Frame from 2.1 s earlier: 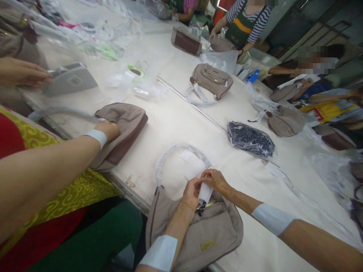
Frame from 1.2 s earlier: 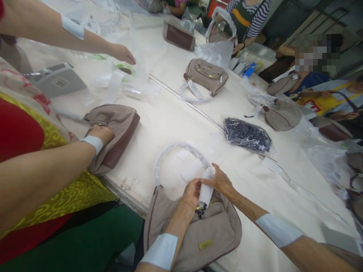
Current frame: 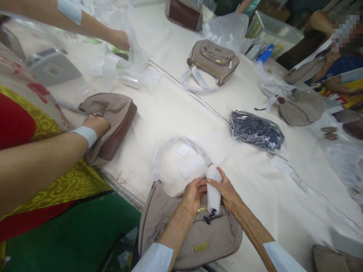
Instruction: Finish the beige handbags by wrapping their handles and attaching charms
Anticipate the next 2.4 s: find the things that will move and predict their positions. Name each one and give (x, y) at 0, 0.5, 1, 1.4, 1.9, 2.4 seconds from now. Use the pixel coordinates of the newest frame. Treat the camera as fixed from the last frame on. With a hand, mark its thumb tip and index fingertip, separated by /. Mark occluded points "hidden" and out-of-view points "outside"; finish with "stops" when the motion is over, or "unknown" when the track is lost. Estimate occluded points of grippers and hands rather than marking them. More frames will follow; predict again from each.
left hand: (200, 179)/(205, 182) (204, 177)/(206, 178) (211, 183)/(211, 185) (211, 183)/(211, 182) (211, 178)/(213, 182) (214, 184)/(211, 183)

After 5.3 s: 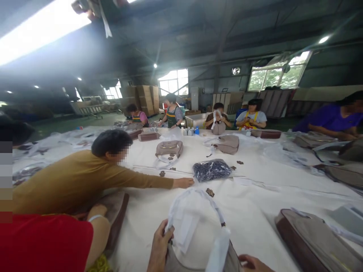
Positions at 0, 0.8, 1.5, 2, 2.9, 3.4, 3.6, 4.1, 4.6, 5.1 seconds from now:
beige handbag with wrapped handle: (196, 263) outside outside outside outside outside outside outside outside outside
charm in white paper wrap: (219, 251) (222, 247) (226, 244) outside (282, 261) (268, 262) (262, 263) outside outside outside
left hand: (175, 226)/(175, 221) (179, 234)/(172, 224) (183, 220)/(180, 216) (184, 217)/(182, 215) (239, 236)/(230, 224) (259, 245)/(258, 237) (255, 242)/(252, 240) (261, 269)/(255, 243) (255, 258)/(253, 241) (256, 250)/(255, 244)

